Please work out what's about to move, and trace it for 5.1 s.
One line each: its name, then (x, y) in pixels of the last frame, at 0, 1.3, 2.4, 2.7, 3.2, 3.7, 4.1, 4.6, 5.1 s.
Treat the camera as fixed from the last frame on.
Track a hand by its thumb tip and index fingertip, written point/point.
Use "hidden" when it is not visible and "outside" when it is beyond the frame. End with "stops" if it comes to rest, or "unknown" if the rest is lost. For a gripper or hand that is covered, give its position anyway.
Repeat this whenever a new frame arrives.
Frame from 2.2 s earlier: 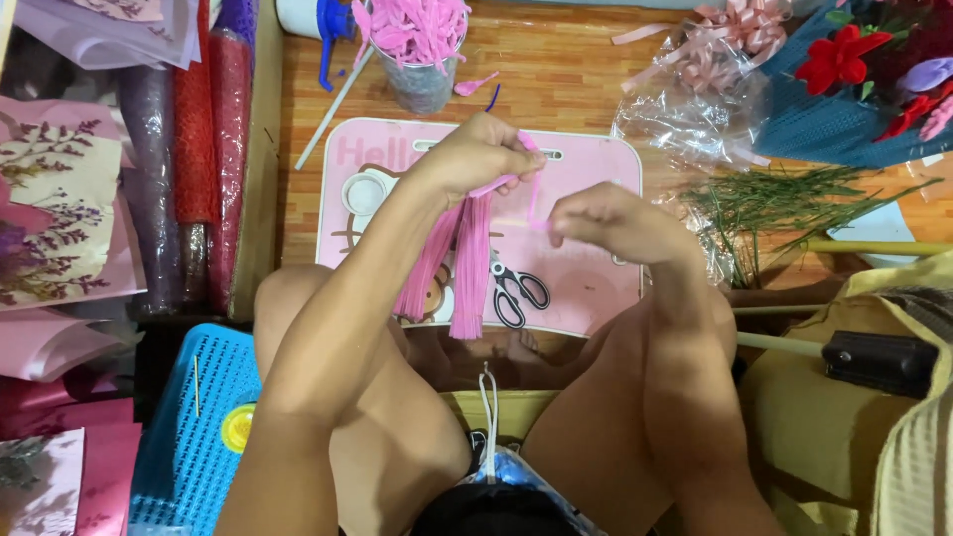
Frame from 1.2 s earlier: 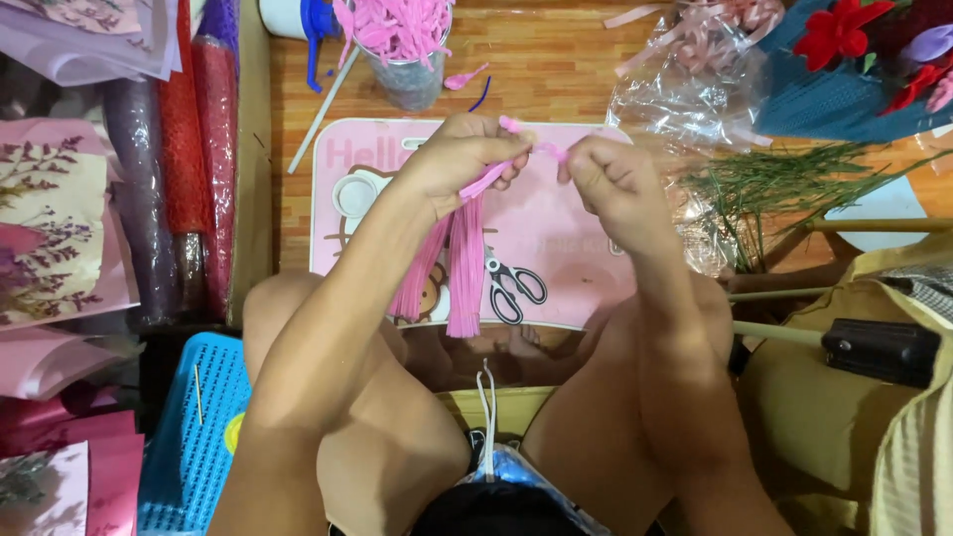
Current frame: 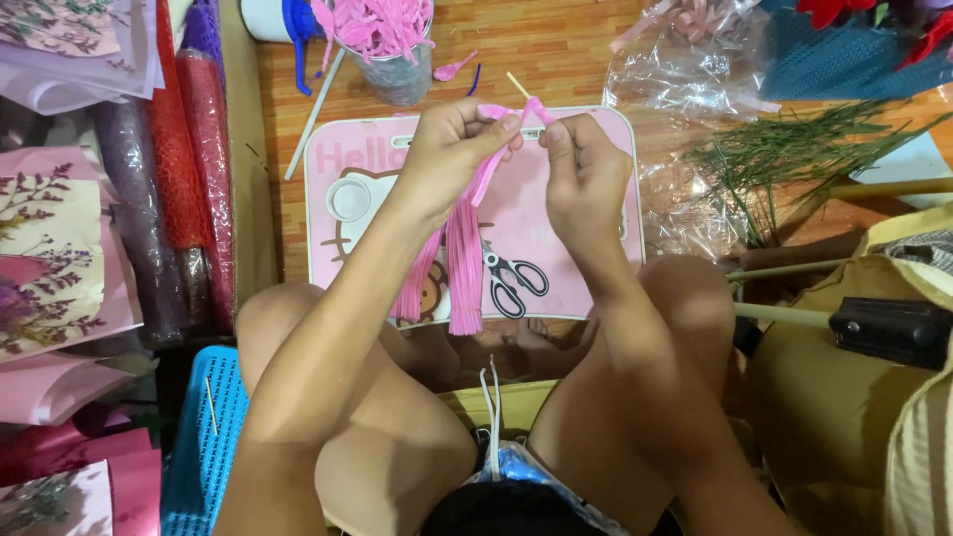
bunch of pink pipe cleaners: (503, 134) (535, 57) (510, 89) (505, 79) (522, 88) (507, 86) (512, 88) (513, 68) (512, 175)
thin wooden stick: (536, 104) (546, 97) (533, 139) (521, 125) (524, 131) (523, 127) (521, 130) (527, 128) (538, 174)
left hand: (517, 121)/(519, 127) (452, 66)/(427, 33) (520, 119)/(508, 96) (506, 103)/(489, 93) (516, 119)/(502, 105) (502, 100)/(473, 101) (506, 110)/(482, 103) (509, 100)/(484, 102) (518, 156)/(505, 87)
right hand: (556, 127)/(547, 146) (567, 132)/(569, 144) (551, 152)/(554, 179) (537, 145)/(541, 135) (555, 155)/(552, 182) (531, 152)/(535, 156) (543, 157)/(541, 184) (544, 149)/(537, 168) (555, 168)/(553, 173)

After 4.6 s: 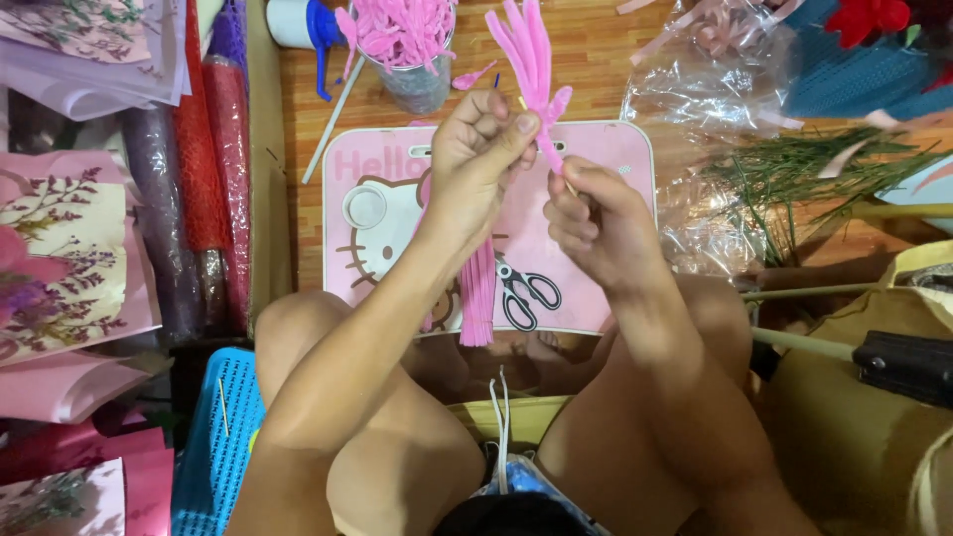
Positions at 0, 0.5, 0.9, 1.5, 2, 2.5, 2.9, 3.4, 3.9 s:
bunch of pink pipe cleaners: (538, 89) (532, 194) (565, 201) (561, 191) (534, 168) (527, 169) (534, 183) (540, 201) (554, 189)
thin wooden stick: (549, 149) (558, 194) (565, 193) (577, 190) (569, 170) (558, 169) (551, 180) (550, 197) hidden
left hand: (532, 121)/(506, 122) (540, 179)/(529, 109) (567, 211)/(553, 213) (571, 192)/(576, 197) (542, 170)/(539, 163) (537, 164)/(536, 168) (545, 180)/(549, 184) (558, 199)/(562, 200) (566, 196)/(559, 191)
right hand: (565, 170)/(558, 189) (576, 189)/(573, 193) (570, 197)/(568, 213) (584, 180)/(581, 207) (591, 173)/(593, 185) (584, 175)/(579, 186) (576, 186)/(563, 200) (571, 194)/(569, 207) (568, 187)/(586, 164)

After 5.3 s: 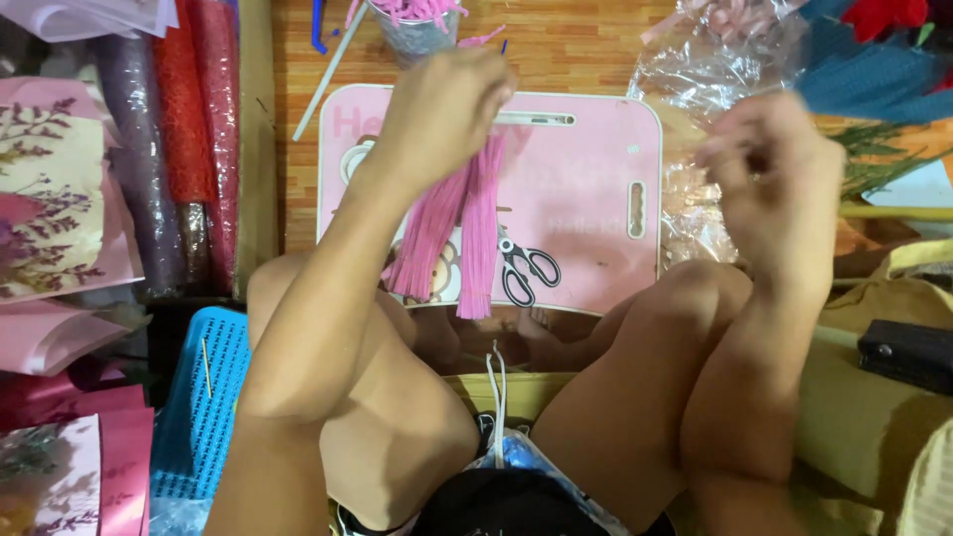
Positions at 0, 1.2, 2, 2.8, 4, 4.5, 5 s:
bunch of pink pipe cleaners: hidden (607, 135) (580, 102) (585, 128) (572, 143) (576, 146) (564, 113)
thin wooden stick: hidden (634, 81) (652, 74) (633, 101) (599, 106) (692, 56) (628, 79)
left hand: (505, 93)/(507, 101) (613, 127)/(618, 101) (579, 91)/(597, 74) (584, 104)/(599, 107) (580, 110)/(593, 121) (580, 129)/(565, 149) (569, 91)/(582, 92)
right hand: (714, 129)/(716, 134) (628, 118)/(604, 125) (624, 120)/(615, 119) (636, 156)/(635, 153) (603, 171)/(603, 173) (661, 116)/(656, 119) (611, 130)/(615, 143)

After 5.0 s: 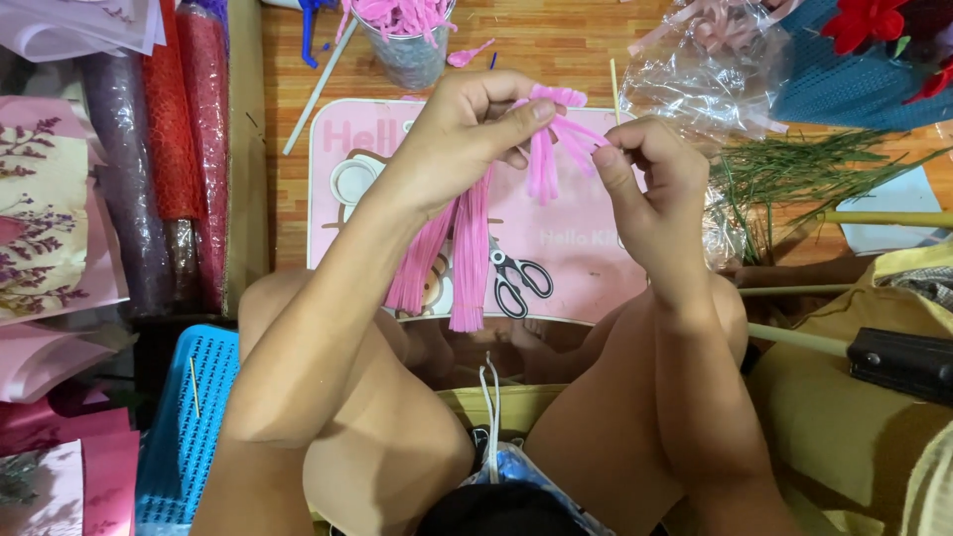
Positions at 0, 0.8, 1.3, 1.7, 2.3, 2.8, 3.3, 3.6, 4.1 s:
bunch of pink pipe cleaners: (552, 131) (553, 111) (571, 121) (589, 137) (583, 136) (589, 148) (586, 144) (553, 119) (576, 141)
thin wooden stick: (615, 97) (656, 97) (640, 94) (636, 95) (639, 87) (629, 83) (663, 120) (612, 147) (644, 91)
left hand: (556, 110)/(570, 110) (543, 84)/(556, 96) (571, 105)/(579, 102) (590, 127)/(599, 117) (587, 127)/(594, 121) (598, 139)/(620, 133) (590, 131)/(597, 136) (552, 90)/(560, 82) (582, 129)/(594, 111)
right hand: (599, 147)/(604, 159) (598, 145)/(625, 123) (636, 127)/(627, 128) (643, 131)/(633, 137) (636, 132)/(631, 102) (629, 141)/(624, 101) (621, 131)/(637, 118) (581, 155)/(591, 172) (624, 145)/(620, 116)

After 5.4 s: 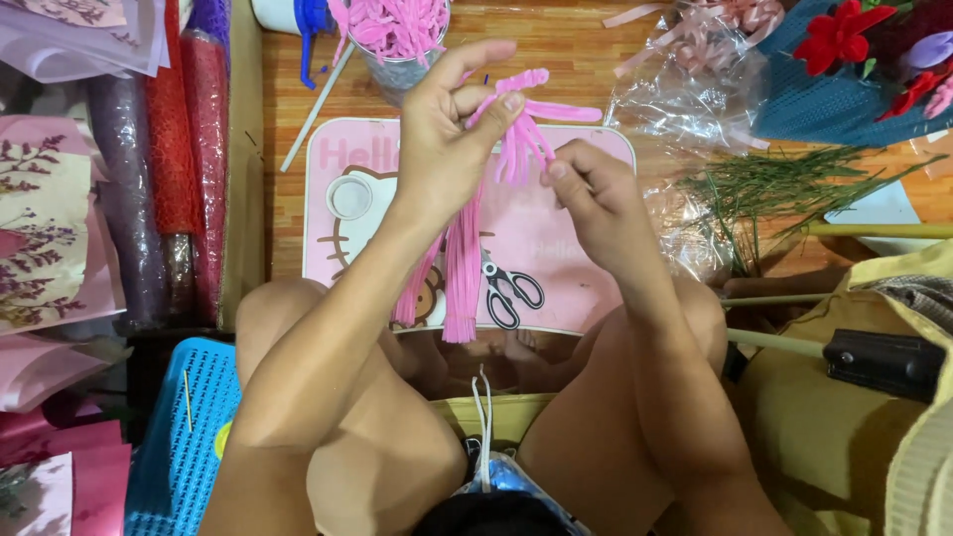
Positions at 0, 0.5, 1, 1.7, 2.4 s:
thin wooden stick: hidden (564, 148) (561, 153) (557, 160) (606, 106)
left hand: (522, 94)/(513, 53) (521, 107)/(524, 78) (505, 119)/(523, 72) (508, 88)/(499, 67) (526, 125)/(518, 120)
right hand: (553, 166)/(546, 186) (545, 172)/(537, 158) (540, 202)/(537, 234) (528, 172)/(533, 174) (600, 138)/(585, 132)

